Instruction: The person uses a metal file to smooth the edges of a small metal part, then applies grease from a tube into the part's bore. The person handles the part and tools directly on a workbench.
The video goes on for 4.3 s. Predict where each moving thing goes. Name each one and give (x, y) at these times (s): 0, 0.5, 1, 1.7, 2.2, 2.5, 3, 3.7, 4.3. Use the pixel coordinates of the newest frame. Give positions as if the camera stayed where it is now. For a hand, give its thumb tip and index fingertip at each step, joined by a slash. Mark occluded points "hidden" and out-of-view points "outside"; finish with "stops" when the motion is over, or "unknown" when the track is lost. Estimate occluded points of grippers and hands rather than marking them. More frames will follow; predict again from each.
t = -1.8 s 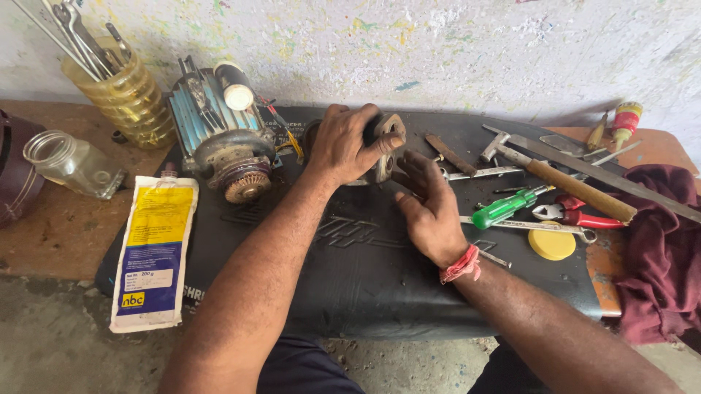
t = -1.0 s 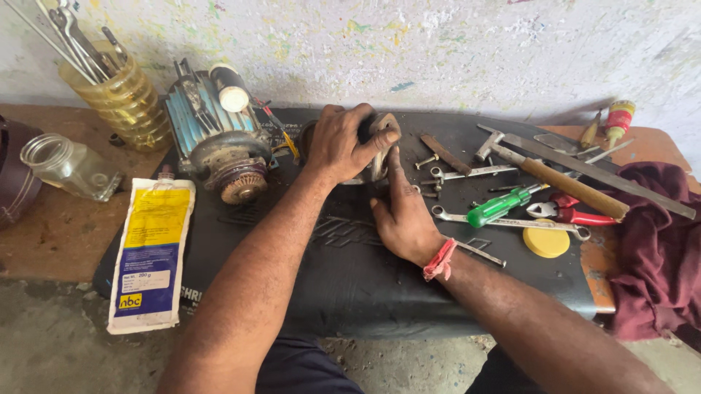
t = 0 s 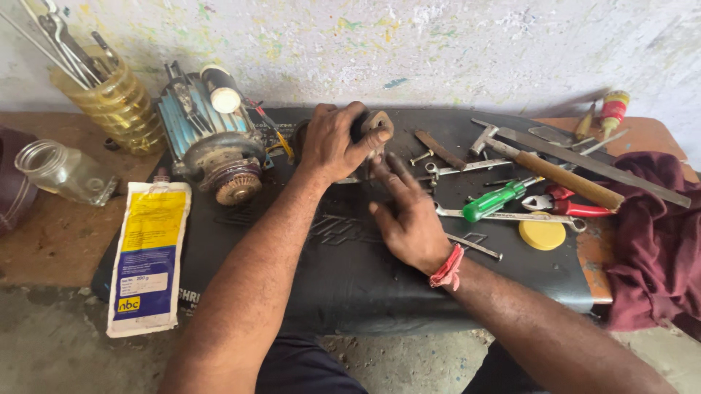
small metal nut: (412, 186) (412, 186) hidden hidden (384, 163) (382, 162) (379, 162) hidden hidden
right hand: (377, 206)/(377, 163) (418, 193)/(418, 181) (410, 194)/(418, 184) (391, 171)/(381, 162) (388, 171)/(389, 158) (385, 173)/(385, 160) (384, 172)/(385, 161) (382, 164)/(391, 158) (382, 168)/(391, 158)

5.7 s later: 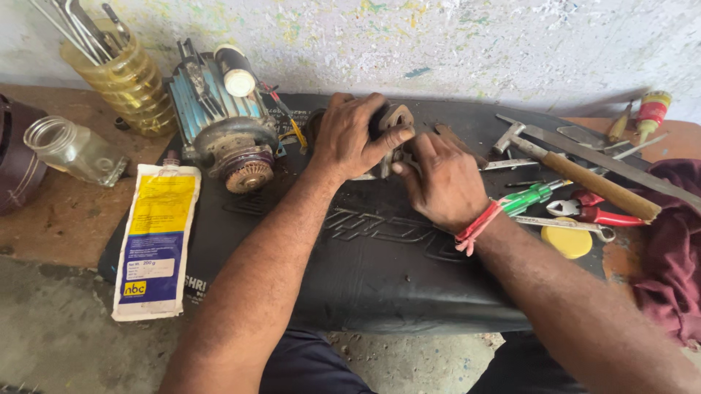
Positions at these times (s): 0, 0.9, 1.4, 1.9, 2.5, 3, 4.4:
left hand: (414, 137)/(385, 122) (413, 137)/(386, 121) (414, 136)/(385, 122) (414, 137)/(385, 121) (412, 122)/(387, 109) (402, 89)/(389, 108) (402, 93)/(390, 111)
right hand: (401, 163)/(413, 150) (398, 167)/(411, 150) (401, 165)/(410, 154) (401, 169)/(408, 155) (446, 111)/(442, 131) (422, 175)/(419, 120) (393, 198)/(401, 156)

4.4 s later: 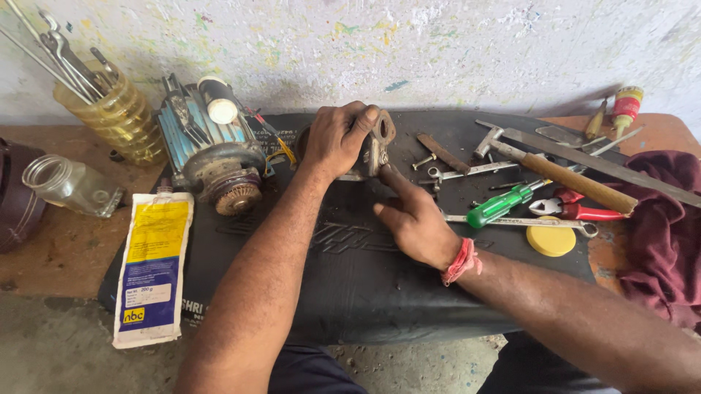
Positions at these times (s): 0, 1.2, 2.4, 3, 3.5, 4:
rusty cast metal pump housing: (364, 148) (363, 153) (356, 158) (352, 156) (346, 151) (346, 151)
long double-ended ring spanner: (517, 221) (517, 221) (490, 163) (510, 117) (466, 156) (415, 208)
left hand: (376, 110)/(369, 127) (378, 116)/(370, 127) (380, 123)/(367, 133) (374, 117)/(365, 126) (370, 108)/(352, 130) (371, 103)/(352, 127)
right hand: (378, 210)/(383, 169) (500, 177)/(489, 161) (500, 187)/(490, 154) (445, 121)/(442, 126) (422, 144)/(420, 149) (392, 195)/(400, 191)

